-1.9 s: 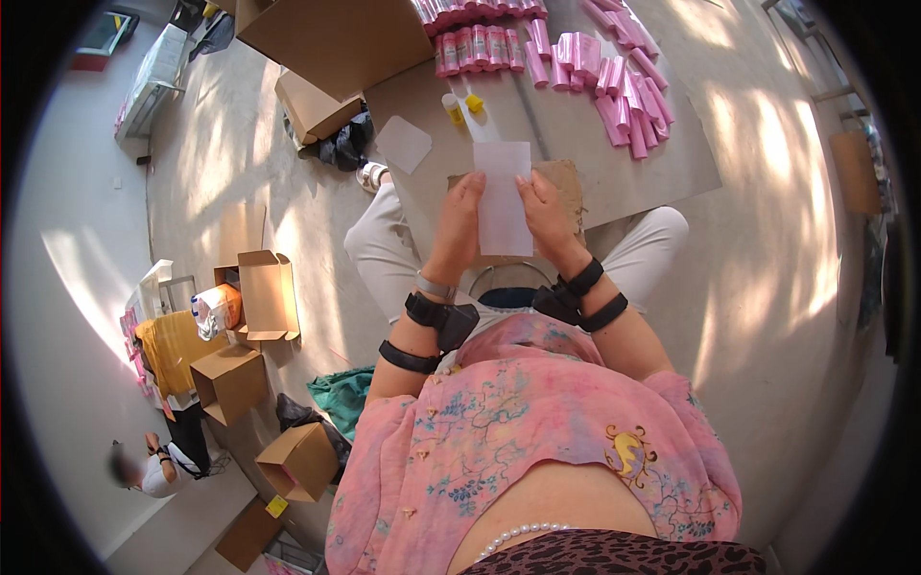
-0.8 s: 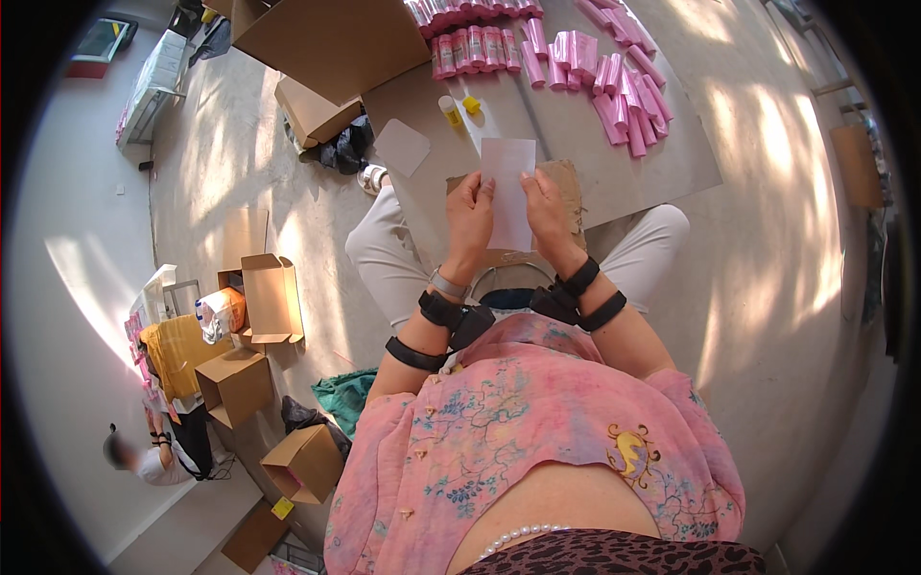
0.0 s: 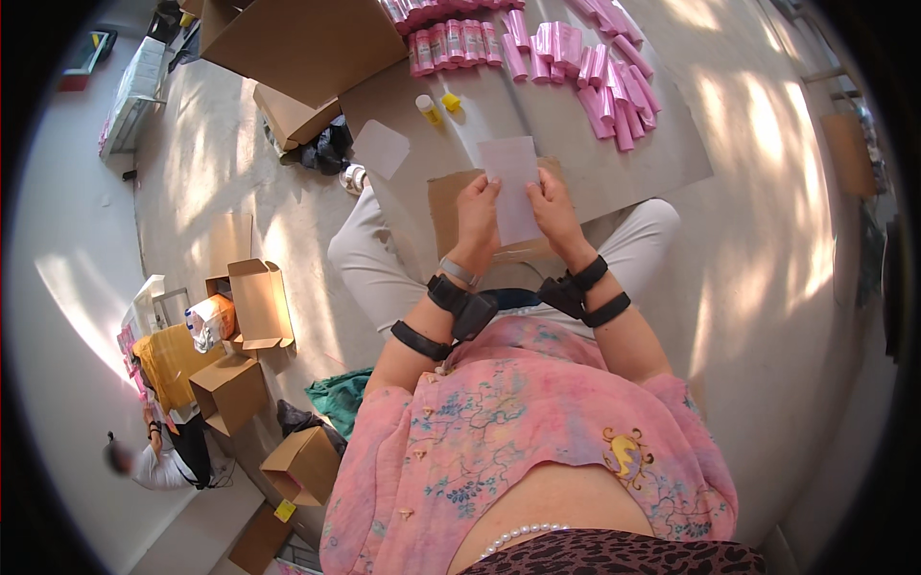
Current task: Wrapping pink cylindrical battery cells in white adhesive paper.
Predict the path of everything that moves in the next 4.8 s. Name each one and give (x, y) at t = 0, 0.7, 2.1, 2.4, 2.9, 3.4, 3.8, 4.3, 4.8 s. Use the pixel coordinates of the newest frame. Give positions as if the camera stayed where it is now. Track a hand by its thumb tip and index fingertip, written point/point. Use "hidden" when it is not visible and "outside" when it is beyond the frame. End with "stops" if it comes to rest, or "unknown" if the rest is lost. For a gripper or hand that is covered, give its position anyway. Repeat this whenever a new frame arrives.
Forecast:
stack of white paper labels: (512, 190) (593, 153) (530, 205) stops
yellow glue stick: (429, 111) (429, 111) (429, 111) (429, 111) (429, 111) (429, 111) (431, 112) (525, 179) (543, 185)
left hand: (496, 178)/(506, 171) (495, 191)/(498, 187) (515, 204)/(512, 205) (515, 202)/(508, 201) (520, 203)/(522, 195) (471, 163)/(455, 158) (441, 125)/(427, 114) (521, 190)/(514, 175) (533, 199)/(529, 181)
right hand: (525, 185)/(516, 176) (608, 162)/(608, 151) (546, 201)/(551, 191) (544, 202)/(553, 187) (541, 203)/(545, 194) (534, 226)/(533, 206) (536, 226)/(534, 207) (533, 231)/(533, 206) (529, 233)/(529, 207)

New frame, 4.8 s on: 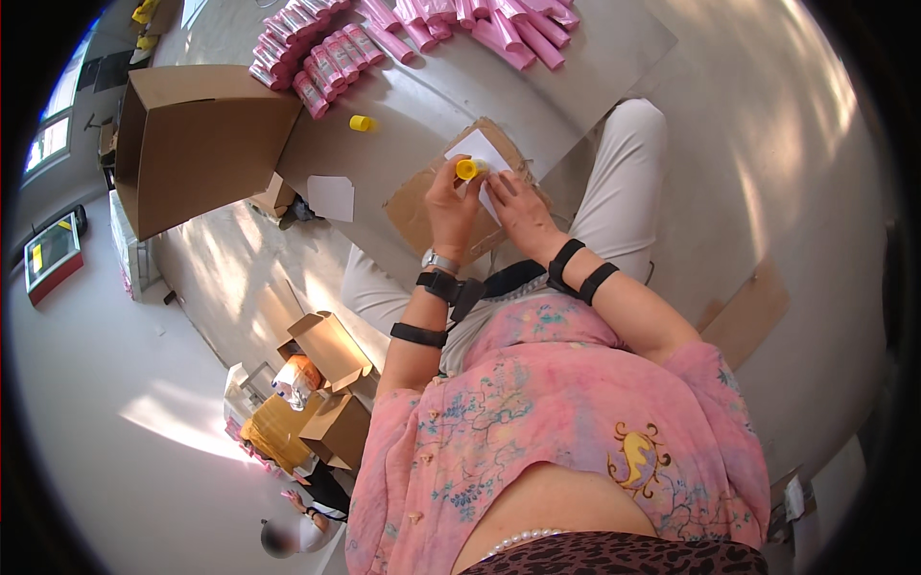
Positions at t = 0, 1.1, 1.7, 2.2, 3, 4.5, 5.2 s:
yellow glue stick: (471, 168) (479, 162) (483, 155) (473, 150) (445, 169) (443, 150) (432, 157)
left hand: (483, 175)/(469, 159) (484, 170)/(473, 155) (491, 164)/(483, 146) (481, 159)/(470, 140) (457, 177)/(446, 160) (452, 160)/(440, 142) (446, 166)/(433, 149)

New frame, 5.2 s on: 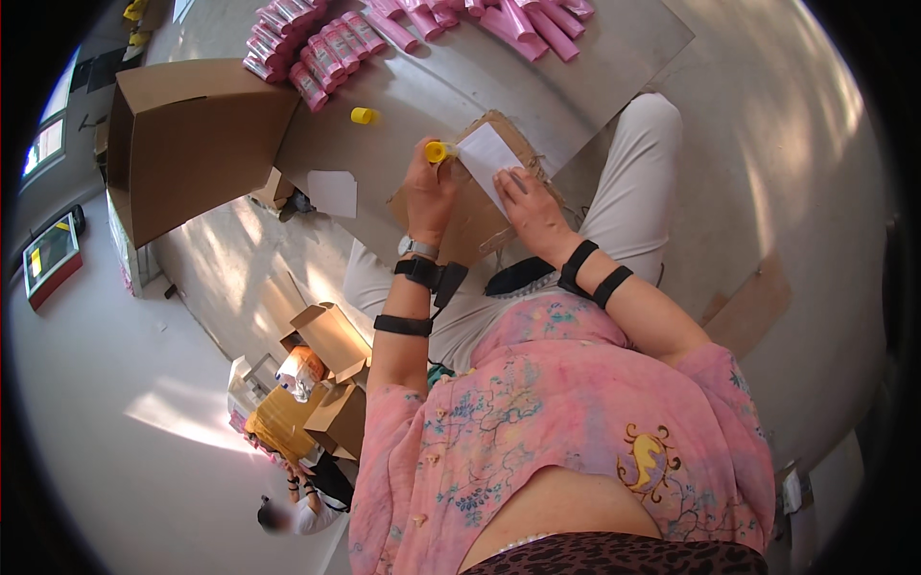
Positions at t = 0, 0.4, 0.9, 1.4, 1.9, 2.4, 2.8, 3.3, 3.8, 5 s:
yellow glue stick: (440, 151) (466, 169) (488, 147) (499, 161) (487, 141) (448, 165) (465, 184) (424, 149) (437, 153) (480, 139)
left hand: (454, 160)/(441, 141) (478, 176)/(466, 158) (492, 153)/(485, 136) (509, 169)/(498, 150) (498, 146)/(484, 133) (462, 168)/(443, 158) (475, 187)/(459, 176) (442, 152)/(422, 144) (451, 160)/(433, 148) (488, 147)/(478, 134)

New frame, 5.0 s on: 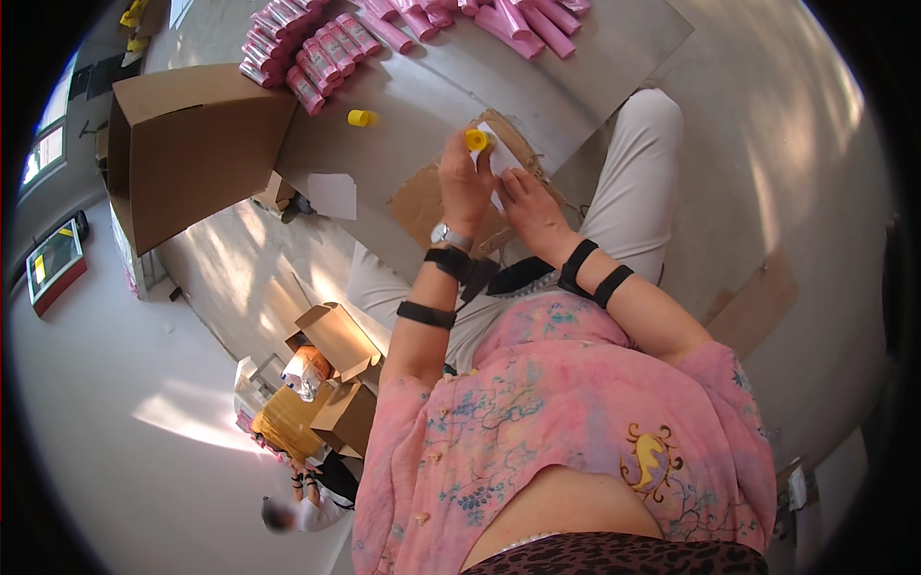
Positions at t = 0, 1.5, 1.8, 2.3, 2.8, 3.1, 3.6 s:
yellow glue stick: (478, 139) (431, 154) (462, 197) (425, 162) (333, 164) (355, 160) (346, 164)
left hand: (486, 147)/(475, 135) (445, 159)/(429, 148) (477, 199)/(457, 195) (444, 163)/(423, 164) (341, 162)/(333, 160) (370, 157)/(353, 161) (399, 46)/(385, 48)

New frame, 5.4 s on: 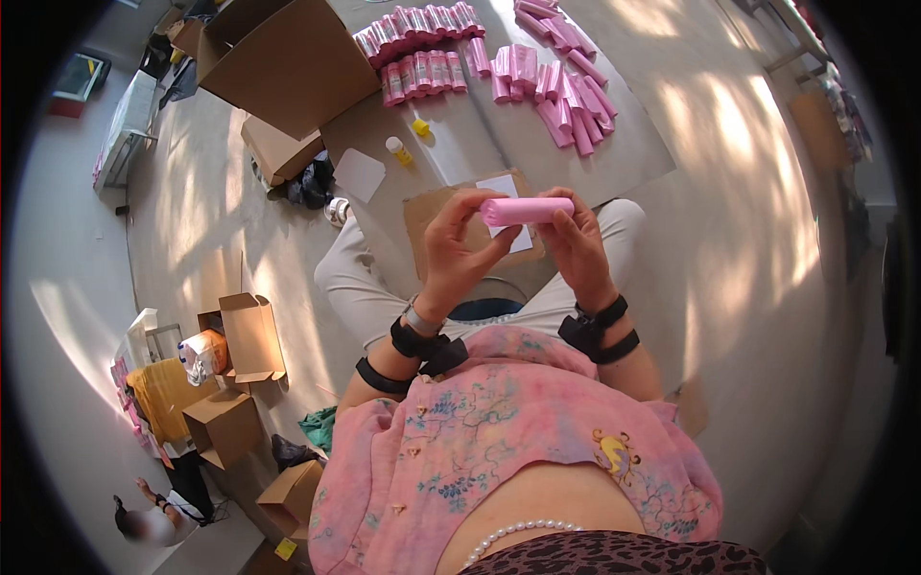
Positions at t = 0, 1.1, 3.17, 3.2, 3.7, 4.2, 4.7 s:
pink cylindrical roll: (527, 211) (518, 235) (508, 234) stops
left hand: (511, 232)/(500, 196) (518, 246)/(516, 230) (494, 246)/(492, 233) (494, 246)/(492, 233) (494, 245)/(494, 229) (505, 254)/(515, 232) (507, 258)/(515, 245)
right hand: (558, 211)/(546, 193) (529, 239)/(527, 224) (525, 233)/(524, 222) stops

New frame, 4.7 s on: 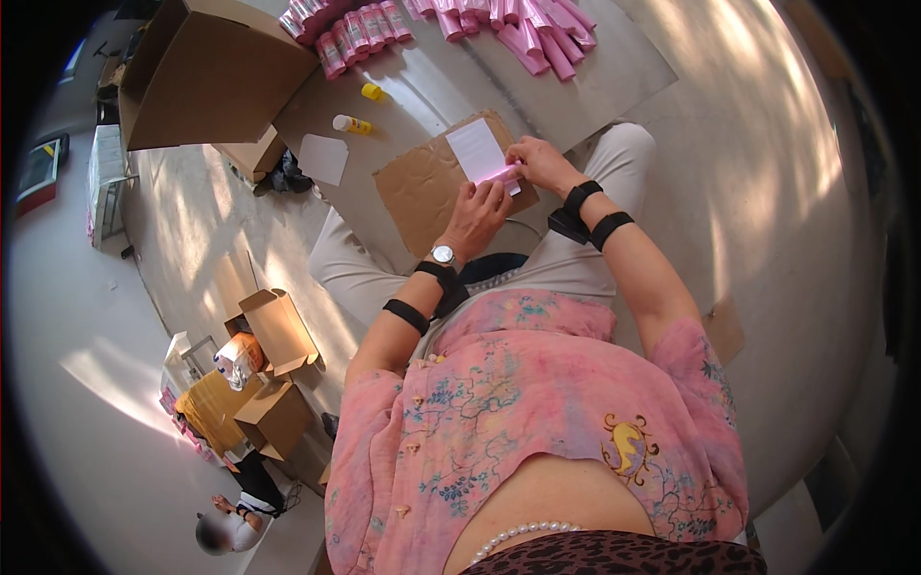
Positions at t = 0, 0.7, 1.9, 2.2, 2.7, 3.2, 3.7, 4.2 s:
left hand: (499, 209)/(505, 194) (492, 208)/(495, 199) (488, 181)/(480, 176) (489, 183)/(484, 177) (487, 182)/(481, 176) (489, 182)/(483, 177) (486, 184)/(480, 178) (489, 198)/(497, 176)

